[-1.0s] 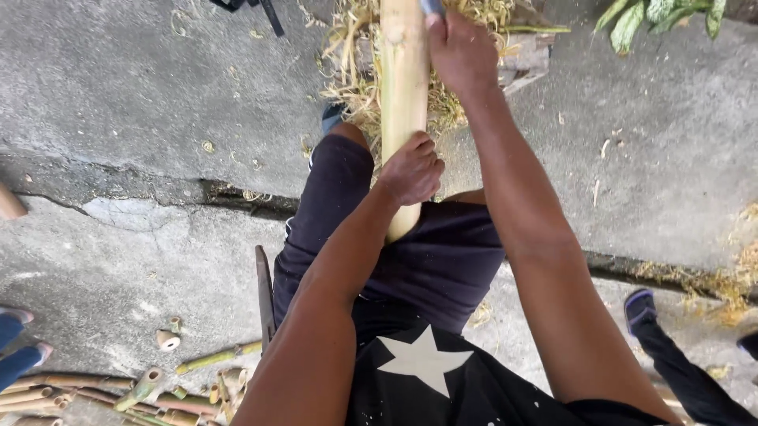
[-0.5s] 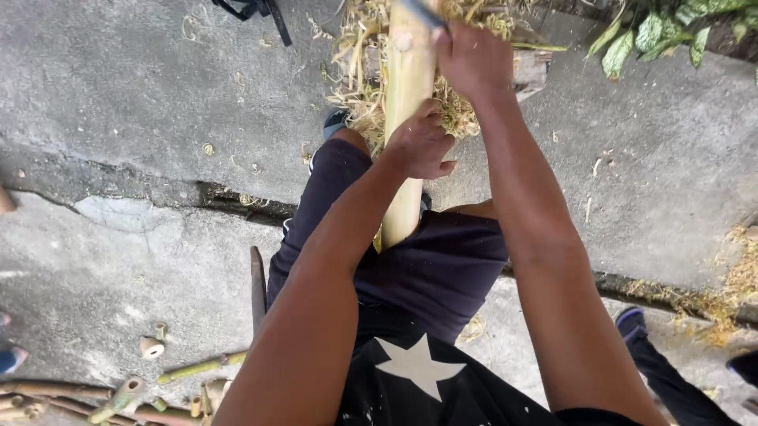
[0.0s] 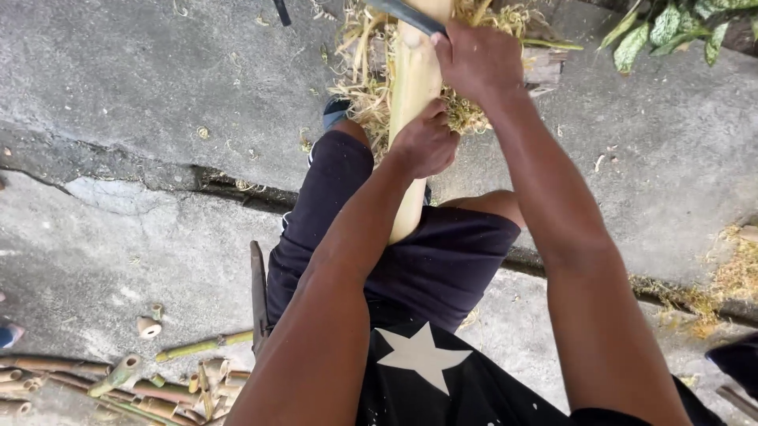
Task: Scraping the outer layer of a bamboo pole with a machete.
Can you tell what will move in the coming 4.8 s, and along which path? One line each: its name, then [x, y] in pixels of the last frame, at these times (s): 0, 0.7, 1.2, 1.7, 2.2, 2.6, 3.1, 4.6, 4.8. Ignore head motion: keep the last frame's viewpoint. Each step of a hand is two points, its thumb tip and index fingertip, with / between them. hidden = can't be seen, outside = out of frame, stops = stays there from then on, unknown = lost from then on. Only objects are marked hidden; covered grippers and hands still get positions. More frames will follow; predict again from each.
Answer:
machete: [409, 14] [469, 1] [376, 27] [431, 14] [446, 12] [449, 12] [434, 17] [439, 18] [400, 25]
right hand: [438, 33]/[455, 35] [457, 23]/[465, 31] [439, 62]/[453, 70] [450, 45]/[457, 57] [453, 42]/[462, 57] [452, 43]/[457, 65] [452, 45]/[460, 55] [449, 46]/[454, 58] [440, 56]/[450, 74]

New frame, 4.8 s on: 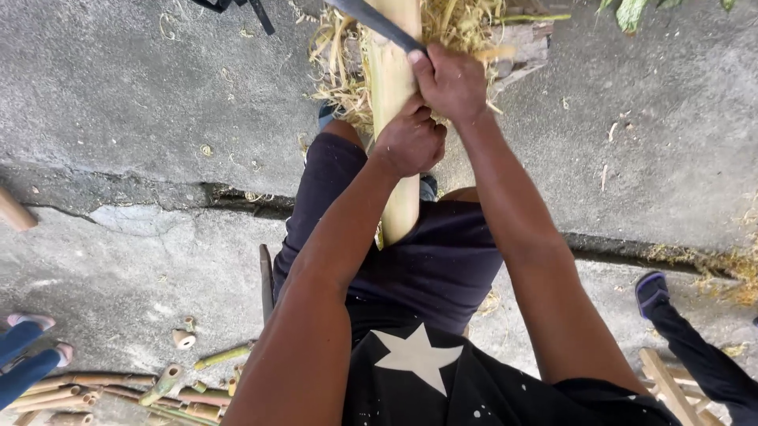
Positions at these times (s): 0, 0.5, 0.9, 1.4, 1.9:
machete: [377, 21] [400, 13] [350, 29] [408, 8] hidden
right hand: [421, 47]/[435, 62] [418, 43]/[430, 52] [414, 46]/[431, 55] [428, 23]/[444, 34] [426, 3]/[441, 1]

